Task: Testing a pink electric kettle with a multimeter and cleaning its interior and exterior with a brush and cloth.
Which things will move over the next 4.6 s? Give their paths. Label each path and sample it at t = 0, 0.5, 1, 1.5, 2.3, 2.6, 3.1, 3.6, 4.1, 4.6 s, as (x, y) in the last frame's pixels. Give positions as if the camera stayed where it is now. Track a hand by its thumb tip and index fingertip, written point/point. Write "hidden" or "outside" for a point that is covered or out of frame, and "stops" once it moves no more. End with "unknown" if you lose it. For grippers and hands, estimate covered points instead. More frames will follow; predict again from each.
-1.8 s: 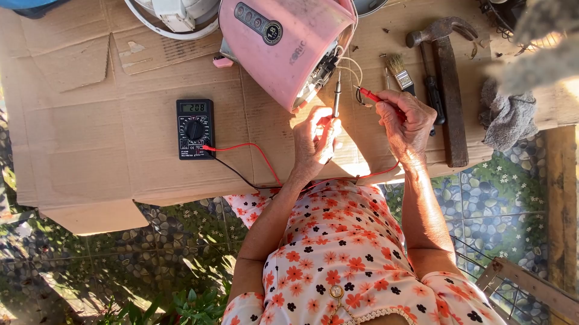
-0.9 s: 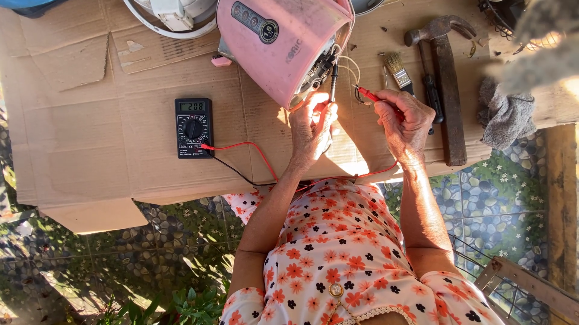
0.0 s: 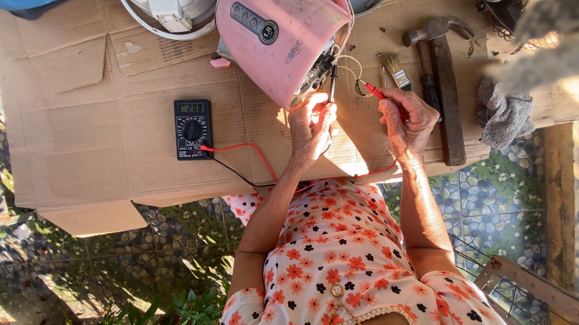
red test probe: (382, 97) (381, 97) (381, 78) (357, 68) (357, 68) (357, 67) (359, 66) (394, 101) (388, 109) (389, 107)
left hand: (334, 104)/(330, 97) (332, 106)/(328, 98) (333, 106)/(327, 97) (329, 106)/(326, 98) (333, 108)/(330, 100) (333, 108)/(329, 99) (335, 108)/(332, 99) (339, 111)/(338, 108) (331, 108)/(331, 104) (328, 108)/(328, 108)
right hand: (382, 96)/(380, 92) (380, 97)/(379, 92) (381, 79)/(380, 74) (359, 66)/(357, 62) (357, 72)/(356, 62) (356, 73)/(355, 63) (358, 71)/(358, 62) (394, 103)/(393, 97) (386, 111)/(387, 106) (387, 108)/(388, 103)

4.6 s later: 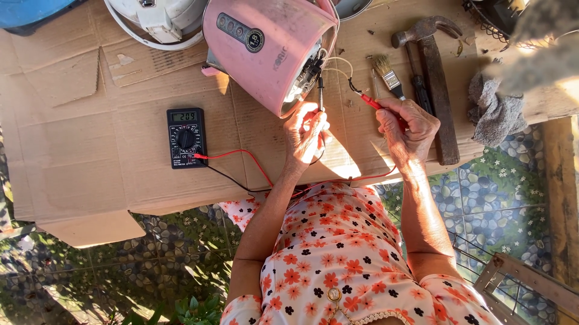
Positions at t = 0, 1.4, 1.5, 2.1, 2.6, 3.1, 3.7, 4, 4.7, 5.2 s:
red test probe: (379, 107) (272, 147) (266, 148) (241, 131) (196, 116) (184, 113) (189, 105) stops
black test probe: (320, 95) (257, 136) (254, 137) (235, 124) (201, 121) (189, 117) (188, 109) stops
left hand: (320, 111)/(320, 110) (270, 148)/(268, 146) (271, 156)/(265, 146) (161, 156)/(151, 148) (181, 141)/(172, 140) (181, 146)/(175, 140) (183, 148)/(178, 141) stops
right hand: (377, 109)/(378, 103) (267, 150)/(265, 134) (260, 149)/(262, 142) (247, 134)/(250, 126) (205, 131)/(195, 108) (193, 136)/(180, 108) (195, 122)/(190, 107) stops

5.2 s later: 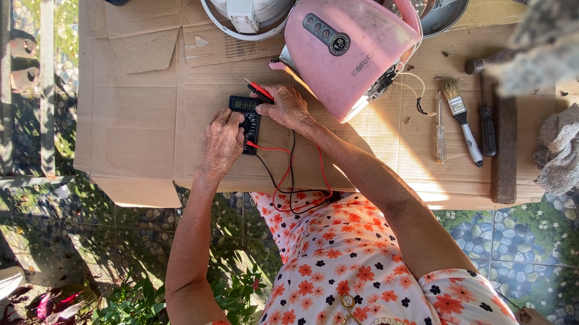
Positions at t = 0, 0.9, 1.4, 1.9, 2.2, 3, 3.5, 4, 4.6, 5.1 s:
black digital multimeter: (243, 125) (244, 122) (192, 100) stops
red test probe: (262, 92) (268, 90) (284, 108) (294, 102) (234, 69) (221, 40) stops
black test probe: (261, 96) (265, 93) (280, 109) (289, 94) (221, 67) (228, 30) stops
left hand: (240, 132)/(241, 122) (265, 131)/(228, 98) (210, 108)/(177, 75) (242, 133)/(239, 110) (242, 124)/(251, 118) (242, 81)/(245, 70) outside (342, 132)/(330, 77) (347, 119)/(316, 86) (336, 118)/(313, 83)
right hand: (258, 111)/(255, 98) (260, 108)/(260, 93) (276, 129)/(274, 112) (282, 116)/(274, 110) (244, 102)/(241, 86) (345, 178)/(329, 168) (367, 174)/(353, 164) (413, 154)/(406, 139) (439, 62)/(442, 25) (424, 76)/(425, 49)

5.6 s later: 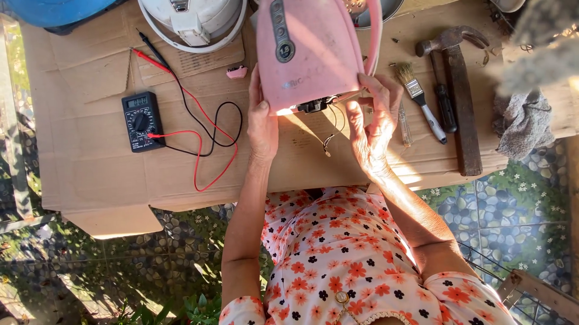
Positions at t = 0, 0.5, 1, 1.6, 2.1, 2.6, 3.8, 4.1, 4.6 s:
pink electric kettle: (309, 47) (317, 39) (314, 42) (274, 56) (264, 54) (265, 52) (264, 67) stops
paintbrush with black and silver handle: (420, 99) (420, 99) (420, 99) (420, 99) (420, 99) (420, 99) (420, 99) (422, 100) (436, 81)
left hand: (265, 104)/(255, 64) (263, 82)/(268, 55) (279, 94)/(269, 60) (309, 118)/(262, 100) (307, 124)/(268, 104) (296, 134)/(283, 117) (311, 90)/(283, 39) (313, 104)/(276, 48) (279, 47)/(269, 16)
right hand: (349, 102)/(358, 71) (356, 89)/(366, 65) (362, 93)/(367, 69) (344, 9)/(328, 2) unknown

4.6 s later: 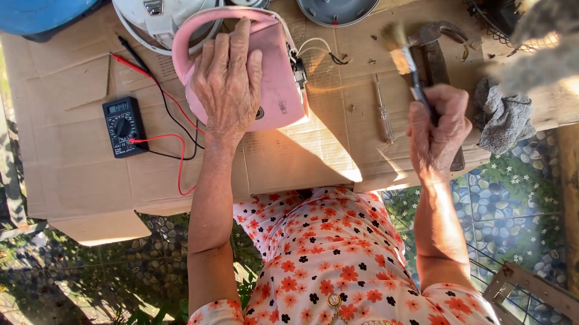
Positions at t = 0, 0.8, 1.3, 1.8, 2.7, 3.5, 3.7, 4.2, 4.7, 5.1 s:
pink electric kettle: (244, 74) (242, 65) (253, 79) (250, 77) (258, 75) (256, 68) (253, 68) (252, 77) (247, 77) (246, 72)
paintbrush with black and silver handle: (414, 79) (301, 74) (338, 69) (315, 32) (289, 63) (281, 84) (289, 109) (335, 51) (280, 84) (342, 55)
left hand: (257, 49)/(245, 19) (186, 52)/(176, 51) (190, 25)/(189, 25) (230, 8)/(215, 23) (224, 16)/(211, 12) (220, 2)/outside outside outside/(205, 20) outside/(196, 12) outside
right hand: (414, 103)/(424, 99) (324, 90)/(320, 77) (363, 88)/(359, 71) (333, 37)/(331, 36) (320, 65)/(315, 60) (301, 93)/(302, 91) (309, 114)/(303, 108) (352, 60)/(352, 59) (304, 91)/(301, 88) (358, 69)/(356, 69)

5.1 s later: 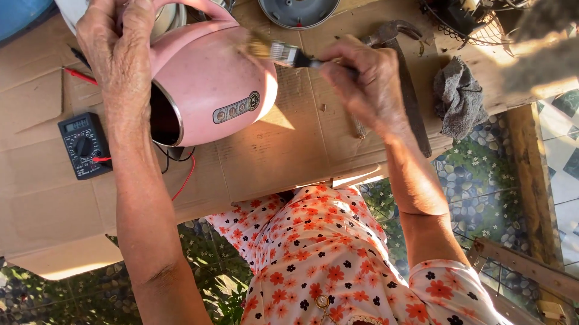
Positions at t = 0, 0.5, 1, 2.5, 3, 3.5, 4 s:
pink electric kettle: (211, 83) (207, 84) (206, 88) (206, 83) (207, 81) (197, 80) (205, 76)
paintbrush with black and silver handle: (303, 59) (326, 79) (268, 94) (221, 125) (234, 150) (312, 94) (241, 128)
left hand: (139, 1)/(147, 12) (131, 6)/(143, 8) (135, 15)/(141, 4) (125, 4)/(137, 9) (127, 2)/(139, 16) (109, 7)/(124, 11) outside/(132, 24)
right hand: (322, 71)/(319, 71) (339, 80)/(337, 81) (283, 101)/(283, 98) (247, 135)/(237, 121) (257, 156)/(248, 145) (324, 104)/(322, 96) (262, 140)/(257, 125)

